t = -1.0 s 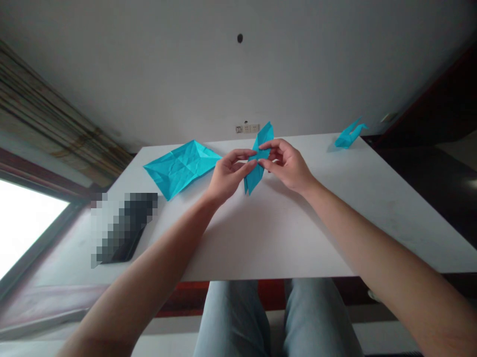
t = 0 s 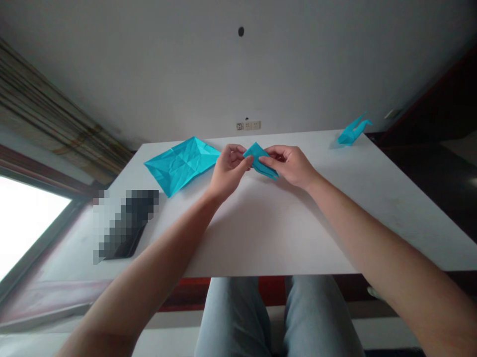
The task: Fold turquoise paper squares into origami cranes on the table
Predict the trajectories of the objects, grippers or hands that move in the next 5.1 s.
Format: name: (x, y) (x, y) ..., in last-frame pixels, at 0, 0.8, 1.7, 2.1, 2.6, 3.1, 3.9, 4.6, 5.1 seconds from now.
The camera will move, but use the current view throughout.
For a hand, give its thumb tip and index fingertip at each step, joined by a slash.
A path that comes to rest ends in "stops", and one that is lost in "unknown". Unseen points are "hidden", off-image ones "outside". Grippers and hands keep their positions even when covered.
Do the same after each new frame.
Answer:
turquoise origami crane: (259, 161) (259, 152) (261, 148) (258, 147) (259, 144) (258, 150) (258, 152) (264, 161) (262, 159)
left hand: (258, 155)/(245, 154) (258, 156)/(246, 156) (262, 158)/(258, 159) (261, 157)/(251, 164) (259, 162)/(246, 148) (254, 156)/(242, 143) (259, 158)/(244, 149) (264, 166)/(254, 158) (262, 163)/(251, 150)
right hand: (254, 160)/(255, 161) (256, 168)/(257, 162) (261, 157)/(266, 157) (259, 160)/(266, 144) (260, 157)/(266, 146) (263, 155)/(258, 156) (257, 164)/(264, 143) (263, 157)/(271, 139) (260, 160)/(264, 154)

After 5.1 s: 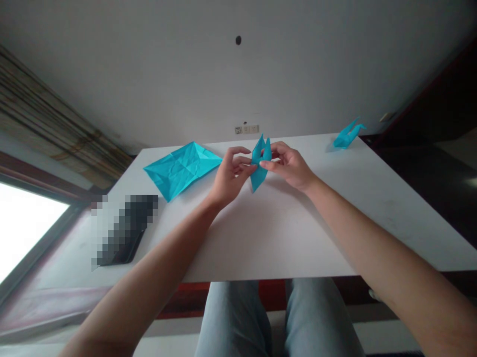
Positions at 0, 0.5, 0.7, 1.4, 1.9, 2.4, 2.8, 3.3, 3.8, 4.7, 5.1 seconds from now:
turquoise origami crane: (260, 164) (258, 161) (258, 162) (259, 174) (259, 177) (260, 180) (262, 179) (269, 174) (269, 176) (263, 174) (264, 166)
left hand: (260, 168)/(249, 155) (256, 165)/(249, 161) (256, 165)/(250, 162) (255, 159)/(245, 157) (253, 157)/(242, 158) (249, 156)/(241, 150) (239, 149)/(235, 148) (245, 156)/(239, 152) (253, 164)/(243, 157) (249, 157)/(240, 151) (242, 155)/(242, 155)
right hand: (258, 164)/(262, 158) (253, 170)/(254, 163) (253, 166)/(255, 165) (254, 173)/(259, 164) (255, 177)/(258, 171) (257, 182)/(262, 176) (259, 180)/(263, 177) (261, 170)/(264, 169) (262, 173)/(264, 172) (256, 171)/(262, 170) (260, 161)/(264, 162)

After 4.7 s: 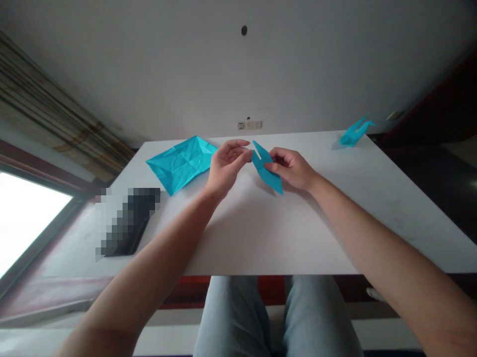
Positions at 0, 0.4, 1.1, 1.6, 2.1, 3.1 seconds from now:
turquoise origami crane: (267, 170) (268, 162) (303, 145) (333, 143) (335, 148) (335, 148)
left hand: (254, 152)/(245, 146) (246, 150)/(246, 150) (250, 161)/(251, 161) (247, 162)/(247, 162) (250, 165)/(248, 156) (176, 190)/(184, 190)
right hand: (261, 166)/(266, 166) (265, 156)/(269, 157) (307, 135)/(309, 139) (340, 138)/(340, 135) (389, 130)/(383, 114) (422, 209)/(399, 184)

